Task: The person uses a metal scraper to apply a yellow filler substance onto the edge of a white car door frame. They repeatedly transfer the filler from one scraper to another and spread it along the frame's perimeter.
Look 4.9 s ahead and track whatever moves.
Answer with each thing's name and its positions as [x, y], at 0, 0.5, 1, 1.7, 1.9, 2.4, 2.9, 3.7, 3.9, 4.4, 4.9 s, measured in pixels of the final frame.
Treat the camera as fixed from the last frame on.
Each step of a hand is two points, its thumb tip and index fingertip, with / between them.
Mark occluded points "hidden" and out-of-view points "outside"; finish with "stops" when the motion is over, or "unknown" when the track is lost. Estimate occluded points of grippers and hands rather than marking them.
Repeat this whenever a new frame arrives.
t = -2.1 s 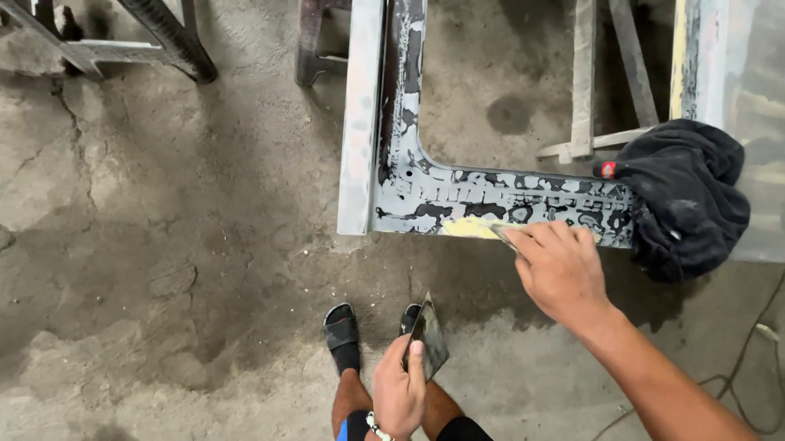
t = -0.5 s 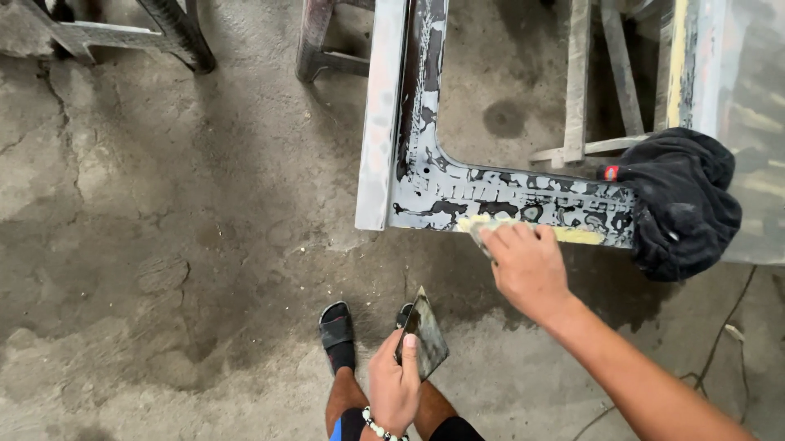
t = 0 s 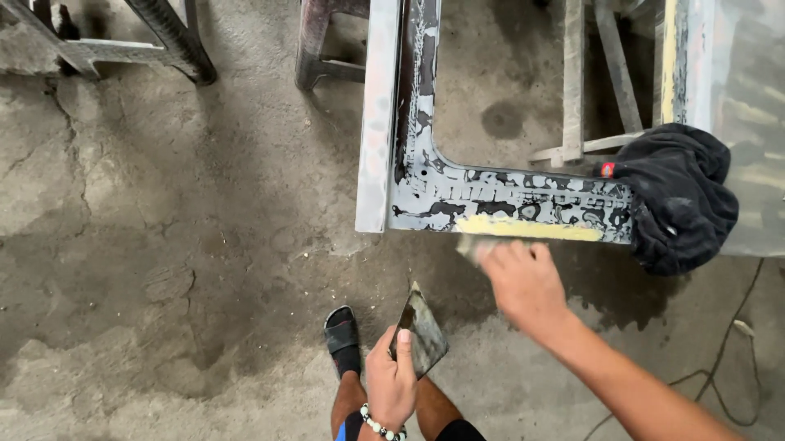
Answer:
metal filler scraper: [422, 332] [421, 332] [451, 332] [547, 309] [543, 310] [528, 317] [529, 334] [546, 345] [549, 341] [541, 343] [540, 343]
metal filler scraper: [485, 247] [487, 291] [554, 320] [718, 227] [678, 280] [609, 348] [568, 384] [629, 247] [618, 236] [612, 234] [597, 242]
crumpled black cloth: [675, 198] [675, 198] [675, 198] [714, 162] [747, 177] stops
left hand: [403, 330]/[407, 339] [389, 322]/[407, 322] [418, 320]/[434, 316] [516, 296]/[525, 294] [515, 298]/[523, 297] [506, 302]/[513, 298] [505, 317]/[507, 312] [537, 343]/[529, 338] [541, 341]/[536, 334] [532, 341]/[528, 341] [531, 341]/[526, 345]
right hand: [499, 271]/[482, 249] [499, 302]/[481, 277] [570, 315]/[562, 293] [746, 224]/[751, 197] [708, 279]/[717, 267] [619, 332]/[610, 334] [577, 360]/[570, 351] [630, 261]/[623, 242] [619, 252]/[613, 232] [596, 258]/[594, 230] [601, 262]/[597, 237]

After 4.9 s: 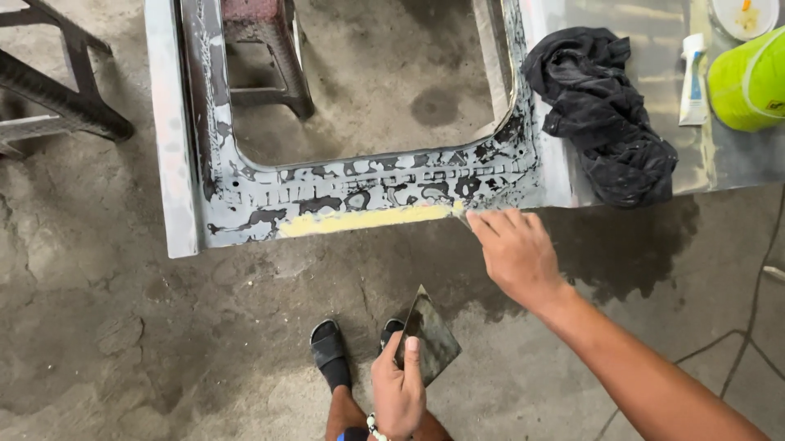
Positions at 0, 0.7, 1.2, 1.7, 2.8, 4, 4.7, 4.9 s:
metal filler scraper: [428, 338] [423, 333] [420, 329] [413, 324] [410, 325] [428, 358] [408, 319] [422, 336]
metal filler scraper: [473, 217] [473, 207] [465, 206] [469, 231] [472, 254] [505, 313] [468, 351] [461, 349]
left hand: [413, 337]/[417, 341] [405, 333]/[411, 334] [401, 329]/[409, 328] [392, 325]/[404, 320] [376, 321]/[393, 315] [402, 326]/[425, 332] [395, 334]/[399, 327] [423, 346]/[423, 332]
right hand: [483, 239]/[472, 212] [485, 227]/[470, 201] [476, 224]/[458, 203] [481, 249]/[464, 232] [487, 261]/[467, 242] [514, 270]/[514, 285] [473, 342]/[463, 325] [464, 339]/[455, 319]

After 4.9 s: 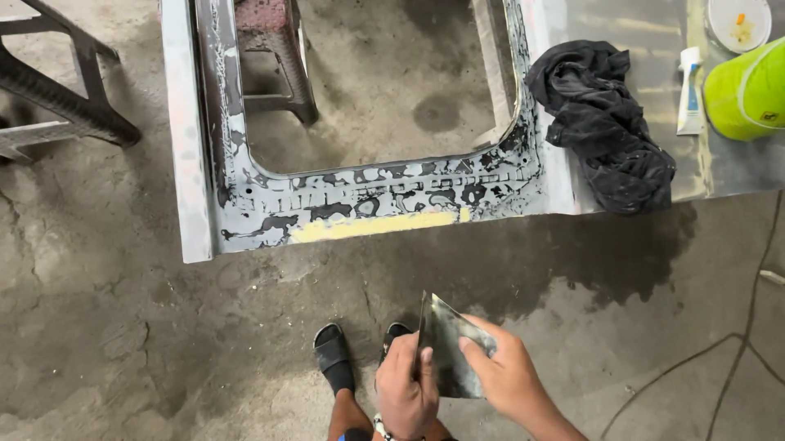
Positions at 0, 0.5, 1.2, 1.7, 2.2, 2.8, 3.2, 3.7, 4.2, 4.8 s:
metal filler scraper: [424, 337] [422, 337] [421, 339] [424, 335] [415, 332] [419, 338] [418, 338] [421, 339] [412, 331] [389, 341]
metal filler scraper: [461, 350] [496, 228] [497, 212] [489, 237] [493, 237] [503, 223] [507, 234] [504, 231] [473, 252] [435, 252]
left hand: [426, 347]/[425, 333] [409, 346]/[412, 339] [407, 345]/[412, 338] [409, 343]/[412, 339] [401, 338]/[406, 335] [404, 342]/[409, 334] [401, 343]/[407, 336] [404, 343]/[407, 333] [394, 335]/[398, 336] [361, 341]/[381, 339]
right hand: [465, 340]/[455, 321] [508, 240]/[488, 215] [497, 235]/[479, 210] [490, 256]/[472, 235] [491, 257]/[471, 234] [483, 251]/[470, 223] [502, 268]/[483, 243] [494, 257]/[476, 229] [485, 270]/[472, 252] [460, 238]/[462, 243]

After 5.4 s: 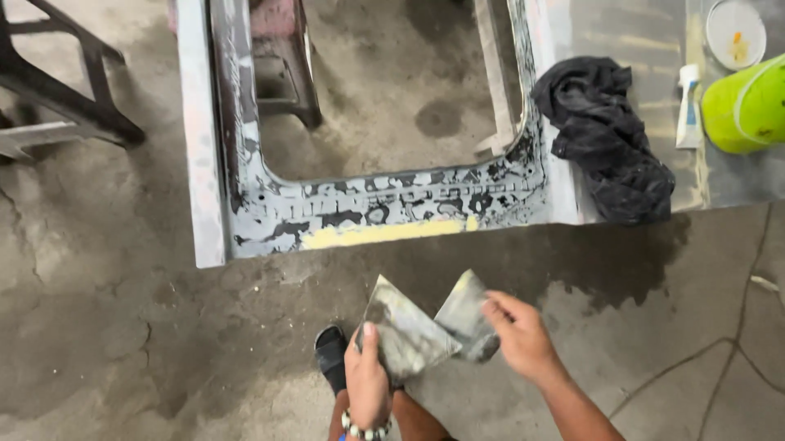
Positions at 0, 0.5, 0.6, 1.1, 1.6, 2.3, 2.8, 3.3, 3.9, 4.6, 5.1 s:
metal filler scraper: [406, 332] [390, 319] [401, 329] [395, 322] [445, 365] [435, 342] [434, 343] [430, 341] [433, 341] [399, 321] [425, 391]
metal filler scraper: [470, 316] [483, 355] [489, 333] [489, 383] [474, 365] [503, 227] [522, 234] [529, 236] [521, 238] [518, 367] [549, 409]
left hand: [367, 327]/[388, 323] [347, 316]/[369, 310] [361, 322]/[381, 316] [358, 321]/[376, 315] [443, 361]/[437, 341] [423, 351]/[426, 342] [419, 351]/[423, 343] [416, 350]/[415, 339] [419, 348]/[421, 340] [351, 318]/[377, 307] [383, 381]/[403, 362]
right hand: [486, 308]/[475, 304] [497, 339]/[499, 326] [500, 328]/[500, 309] [496, 372]/[491, 351] [479, 348]/[473, 324] [506, 244]/[494, 225] [496, 255]/[483, 232] [506, 259]/[492, 237] [497, 259]/[483, 237] [533, 360]/[517, 335] outside

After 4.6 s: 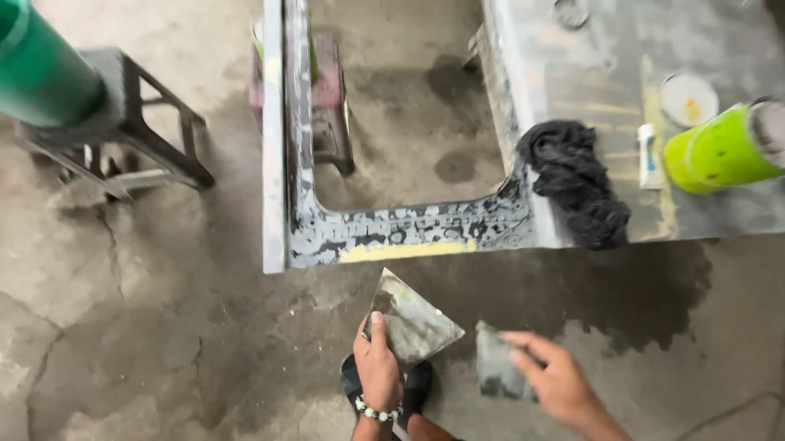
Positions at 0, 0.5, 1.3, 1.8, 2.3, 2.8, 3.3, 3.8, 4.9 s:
metal filler scraper: [410, 321] [426, 360] [374, 364] [383, 402] [404, 401] outside outside outside [432, 406]
metal filler scraper: [504, 365] [497, 344] [452, 384] [405, 347] outside [544, 405] outside outside outside
left hand: [374, 315]/[393, 311] [396, 347]/[410, 342] [340, 341]/[366, 350] [347, 371]/[360, 365] [382, 400]/[390, 377] outside outside outside [443, 412]/[454, 403]
right hand: [515, 358]/[504, 340] [488, 384]/[466, 367] [436, 347]/[461, 342] [424, 378]/[387, 356] outside [558, 381]/[547, 377] outside outside outside

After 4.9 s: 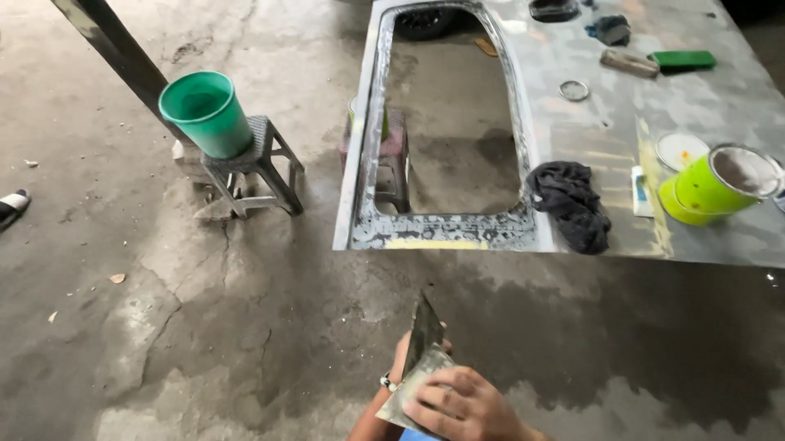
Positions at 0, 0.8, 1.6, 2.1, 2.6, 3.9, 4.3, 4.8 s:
metal filler scraper: [423, 328] [383, 339] [399, 338] [387, 274] [394, 302] [400, 292] [403, 302] [419, 294]
metal filler scraper: [417, 390] [437, 273] [446, 285] [450, 294] [420, 287] [410, 291] [439, 283] [427, 317]
left hand: [430, 333]/[440, 329] [392, 321]/[408, 325] [411, 301]/[424, 324] [365, 265]/[364, 262] [371, 294]/[374, 290] [392, 291]/[402, 278] [393, 287]/[398, 273] [422, 295]/[434, 288]
right hand: [428, 410]/[413, 394] [440, 278]/[434, 260] [444, 266]/[453, 270] [466, 319]/[456, 300] [429, 300]/[421, 281] [408, 309]/[404, 288] [436, 293]/[438, 273] [442, 347]/[424, 333]

